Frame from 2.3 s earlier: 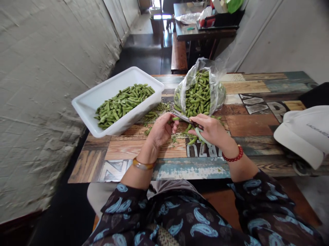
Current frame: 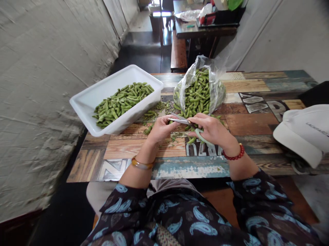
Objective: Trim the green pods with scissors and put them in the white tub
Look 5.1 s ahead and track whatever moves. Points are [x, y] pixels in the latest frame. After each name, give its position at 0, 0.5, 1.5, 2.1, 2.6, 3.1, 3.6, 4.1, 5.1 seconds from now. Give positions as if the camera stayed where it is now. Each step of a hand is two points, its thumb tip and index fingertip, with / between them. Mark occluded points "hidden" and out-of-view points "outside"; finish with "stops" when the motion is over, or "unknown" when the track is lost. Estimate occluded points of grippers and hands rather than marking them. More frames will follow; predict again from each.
scissors with pale green handles: [191, 124] [191, 124] [189, 122] [196, 117] [198, 117] [198, 115] [196, 116] [193, 121] [191, 121]
left hand: [182, 123]/[182, 122] [182, 122]/[180, 121] [177, 115]/[172, 119] [177, 117]/[174, 119] [192, 143]/[191, 140] [185, 124]/[182, 126] [184, 127]/[186, 125] [179, 118]/[180, 120] [178, 119]/[180, 121]
right hand: [189, 133]/[186, 123] [189, 133]/[188, 125] [187, 132]/[185, 121] [190, 126]/[191, 116] [191, 123]/[192, 113] [191, 123]/[193, 112] [190, 123]/[191, 114] [189, 129]/[188, 119] [188, 131]/[186, 120]

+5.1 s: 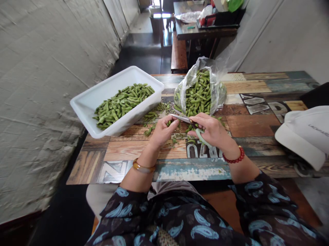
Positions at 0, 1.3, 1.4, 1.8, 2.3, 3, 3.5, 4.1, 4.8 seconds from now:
scissors with pale green handles: [192, 123] [191, 122] [191, 122] [202, 117] [199, 118] [200, 117] [190, 125] [193, 123] [190, 125]
left hand: [179, 120]/[181, 123] [178, 121]/[174, 119] [177, 121]/[174, 119] [178, 117]/[173, 120] [190, 141]/[192, 141] [181, 124]/[178, 126] [183, 122]/[182, 123] [180, 122]/[175, 120] [183, 124]/[183, 124]
right hand: [189, 133]/[187, 122] [186, 133]/[187, 123] [186, 133]/[187, 123] [193, 123]/[195, 112] [191, 125]/[193, 114] [192, 125]/[193, 114] [187, 134]/[185, 124] [189, 131]/[188, 121] [190, 132]/[186, 122]

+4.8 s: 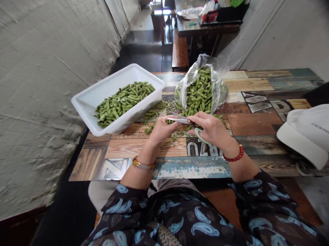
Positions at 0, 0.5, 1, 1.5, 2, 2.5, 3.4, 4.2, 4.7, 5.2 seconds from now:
scissors with pale green handles: [190, 123] [191, 123] [196, 120] [194, 121] [189, 123] [191, 122] [189, 123] [201, 115] [196, 120] [192, 122]
left hand: [183, 122]/[183, 122] [183, 121]/[184, 120] [177, 116]/[176, 115] [174, 111]/[171, 116] [177, 112]/[173, 120] [180, 115]/[176, 120] [175, 119]/[174, 119] [190, 129]/[189, 129] [183, 120]/[180, 118] [185, 122]/[185, 121]
right hand: [190, 131]/[187, 121] [190, 130]/[188, 121] [190, 127]/[190, 117] [189, 128]/[189, 119] [187, 133]/[184, 121] [186, 133]/[186, 122] [188, 131]/[186, 122] [193, 122]/[194, 110] [190, 129]/[190, 117] [189, 134]/[186, 121]

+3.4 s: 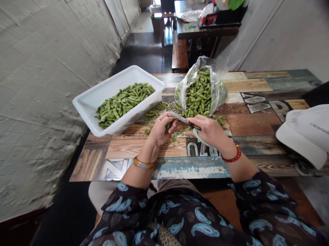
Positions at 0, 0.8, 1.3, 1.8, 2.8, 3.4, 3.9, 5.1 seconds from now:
scissors with pale green handles: [189, 124] [200, 116] [195, 120] [192, 123] [196, 119] [190, 122] stops
left hand: [175, 120]/[174, 120] [189, 129]/[188, 129] [182, 121]/[179, 118] [184, 123]/[184, 121] [179, 118]/[174, 118] stops
right hand: [188, 131]/[185, 122] [192, 122]/[193, 111] [190, 129]/[190, 117] [188, 135]/[186, 121] [190, 129]/[190, 118] [188, 131]/[185, 120] stops

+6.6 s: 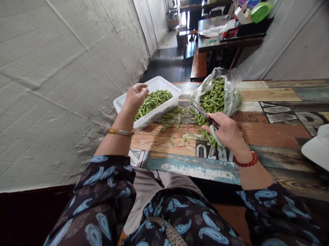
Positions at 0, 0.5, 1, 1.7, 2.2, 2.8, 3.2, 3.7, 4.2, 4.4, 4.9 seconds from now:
scissors with pale green handles: [208, 119] [219, 115] [218, 115] [213, 119] [207, 119] [200, 123] stops
small pile of green pods: [209, 137] [209, 137] [208, 138] [183, 129] stops
green pod: hidden hidden hidden hidden [186, 123] hidden hidden hidden [181, 113] [178, 112] [182, 114]
left hand: [150, 91]/[150, 87] [208, 133]/[210, 129] [215, 147]/[222, 142] [191, 117]/[192, 119] [193, 123]/[192, 124] [190, 118]/[192, 118] [191, 119]/[193, 121] [192, 119]/[192, 122] [183, 113]/[180, 113] [178, 110]/[175, 111] [185, 114]/[182, 115]
right hand: [203, 127]/[204, 117] [210, 119]/[212, 109] [209, 120]/[211, 110] [204, 124]/[206, 113] [201, 127]/[202, 116] [196, 133]/[195, 120] stops

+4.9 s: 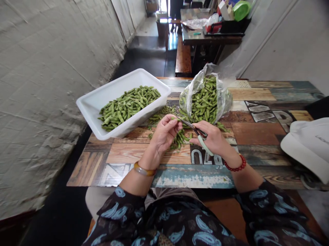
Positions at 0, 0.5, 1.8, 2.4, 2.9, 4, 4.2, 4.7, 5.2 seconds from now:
green pod: [176, 120] [184, 122] [180, 123] [181, 123] [181, 122] [175, 124] [175, 125] [173, 127] [173, 123]
left hand: [180, 120]/[175, 120] [185, 124]/[180, 125] [185, 122]/[181, 123] [187, 125]/[181, 125] [187, 126]/[182, 129] [187, 125]/[181, 125] [187, 126]/[181, 125] [175, 118]/[178, 117] [178, 123]/[175, 116]
right hand: [189, 141]/[190, 128] [189, 141]/[191, 127] [191, 138]/[190, 128] [189, 141]/[190, 129] [190, 140]/[190, 130] [191, 140]/[189, 129] [191, 140]/[189, 129] [192, 136]/[193, 124] [193, 135]/[194, 124]

